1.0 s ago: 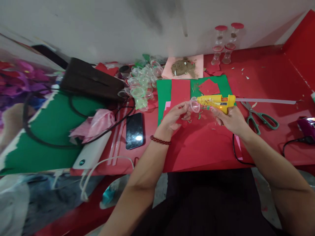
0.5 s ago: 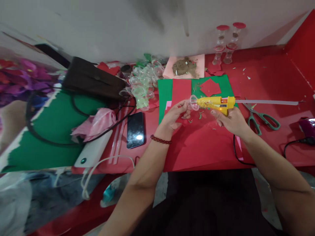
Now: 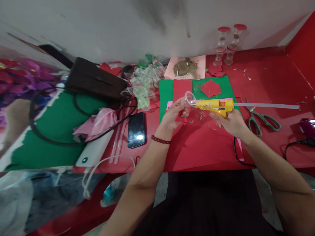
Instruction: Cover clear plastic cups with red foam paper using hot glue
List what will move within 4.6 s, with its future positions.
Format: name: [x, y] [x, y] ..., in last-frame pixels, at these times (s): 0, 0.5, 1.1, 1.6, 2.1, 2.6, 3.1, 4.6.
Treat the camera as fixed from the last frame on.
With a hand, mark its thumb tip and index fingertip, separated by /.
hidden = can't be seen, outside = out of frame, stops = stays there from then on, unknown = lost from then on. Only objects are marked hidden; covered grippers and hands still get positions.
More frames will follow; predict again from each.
yellow hot glue gun: [218, 105] [217, 105] [218, 105] [218, 105] [218, 105] [238, 91] hidden [265, 99]
clear plastic cup: [190, 100] [188, 99] [186, 97] [191, 100] [191, 100] [185, 95] [189, 96] [195, 104]
small red foam square: [182, 119] [182, 119] [182, 119] [182, 119] [182, 119] [182, 119] [182, 119] [194, 108]
left hand: [189, 99]/[188, 103] [188, 99]/[187, 102] [185, 95]/[186, 100] [191, 100]/[191, 100] [191, 99]/[189, 101] [184, 92]/[183, 101] [186, 92]/[187, 100] [198, 104]/[192, 99]
right hand: [208, 111]/[212, 119] [207, 112]/[211, 119] [208, 111]/[212, 118] [208, 111]/[212, 119] [208, 111]/[212, 118] [225, 105]/[234, 105] unknown

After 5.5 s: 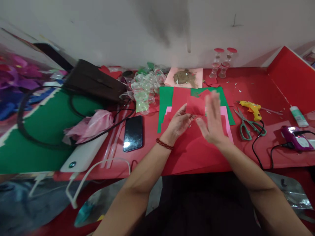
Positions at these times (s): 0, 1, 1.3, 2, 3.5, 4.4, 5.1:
small red foam square: [196, 106] [197, 110] [197, 109] [196, 111] [196, 116] [197, 112] [197, 118]
left hand: [193, 113]/[188, 105] [190, 105]/[191, 106] [197, 115]/[192, 106] [199, 116]/[193, 107] [191, 112]/[190, 114] [191, 114]/[186, 113] [192, 116]/[190, 114]
right hand: [197, 119]/[199, 97] [194, 116]/[196, 111] [194, 117]/[199, 112] [202, 113]/[200, 112] [201, 114]/[203, 113] [198, 114]/[202, 115] [201, 116]/[203, 116]

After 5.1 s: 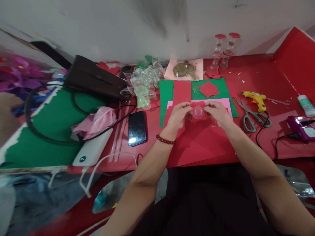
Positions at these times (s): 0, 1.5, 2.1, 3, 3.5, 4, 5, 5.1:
clear plastic cup: [198, 112] [198, 109] [196, 107] [195, 106] [197, 106] [195, 109] [189, 99] [187, 98]
small red foam square: [198, 110] [198, 107] [196, 106] [195, 105] [196, 106] [195, 108] [189, 100] [188, 98]
left hand: [194, 109]/[192, 107] [199, 110]/[197, 99] [197, 106]/[193, 102] [197, 107]/[190, 104] [194, 104]/[191, 100] [198, 108]/[191, 101] [190, 100]/[181, 102] [188, 98]/[181, 101]
right hand: [203, 109]/[204, 109] [203, 107]/[203, 105] [200, 109]/[203, 108] [202, 104]/[204, 106] [198, 108]/[202, 110] [198, 110]/[202, 110] [221, 92]/[222, 94] [222, 91]/[224, 94]

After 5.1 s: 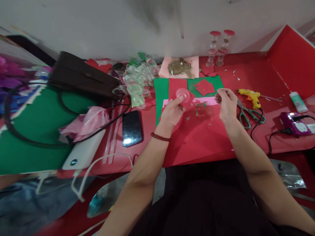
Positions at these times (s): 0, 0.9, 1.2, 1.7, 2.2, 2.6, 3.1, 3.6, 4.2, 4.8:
clear plastic cup: [183, 96] [191, 103] [191, 102] [192, 101] [192, 102] [194, 105] [193, 107] [195, 106] [195, 103] [194, 103]
small red foam square: [184, 96] [190, 101] [190, 102] [192, 100] [191, 100] [194, 104] [193, 105] [195, 105] [195, 103] [194, 103]
left hand: [184, 96]/[176, 99] [194, 105]/[191, 100] [196, 105]/[192, 98] [196, 104]/[191, 101] [195, 104]/[189, 101] [197, 109]/[194, 101] [197, 111]/[195, 102] [198, 110]/[196, 101] [192, 105]/[191, 101] [191, 107]/[191, 99]
right hand: [218, 89]/[219, 92] [197, 104]/[198, 104] [196, 106]/[198, 107] [197, 105]/[199, 107] [196, 106]/[199, 108] [200, 101]/[200, 101] [199, 102]/[200, 104] [200, 102]/[202, 104] [199, 101]/[204, 104] [197, 104]/[202, 105]

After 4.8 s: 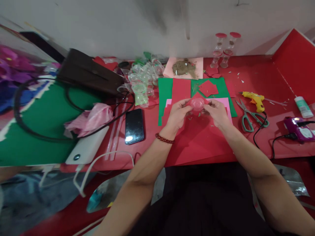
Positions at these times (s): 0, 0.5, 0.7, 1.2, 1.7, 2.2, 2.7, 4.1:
clear plastic cup: [197, 104] [197, 105] [196, 105] [192, 105] [191, 105] [188, 102] [188, 101] [155, 117]
small red foam square: [197, 104] [197, 104] [196, 104] [191, 104] [191, 103] [187, 101] [187, 101] [153, 116]
left hand: [194, 108]/[194, 100] [192, 107]/[194, 99] [194, 104]/[193, 94] [196, 106]/[192, 102] [196, 104]/[191, 101] [193, 100]/[187, 100] [191, 99]/[186, 97] [164, 113]/[157, 112]
right hand: [200, 105]/[205, 106] [198, 105]/[202, 106] [197, 104]/[200, 106] [192, 107]/[196, 109] [194, 105]/[198, 109] [201, 100]/[203, 110] [222, 87]/[221, 95] [226, 129]/[231, 121]

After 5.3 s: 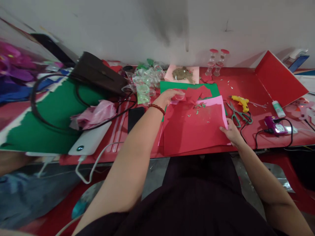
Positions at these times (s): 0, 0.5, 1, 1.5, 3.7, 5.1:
clear plastic cup: [178, 96] [183, 95] [186, 77] [168, 70] hidden [162, 79]
small red foam square: [177, 98] [183, 97] [186, 78] [167, 69] hidden [162, 76]
long red foam strip: [192, 96] [194, 95] [190, 84] [179, 75] hidden [171, 75]
left hand: [183, 90]/[178, 88] [189, 95]/[186, 89] [196, 85]/[191, 77] [183, 74]/[174, 73] unknown

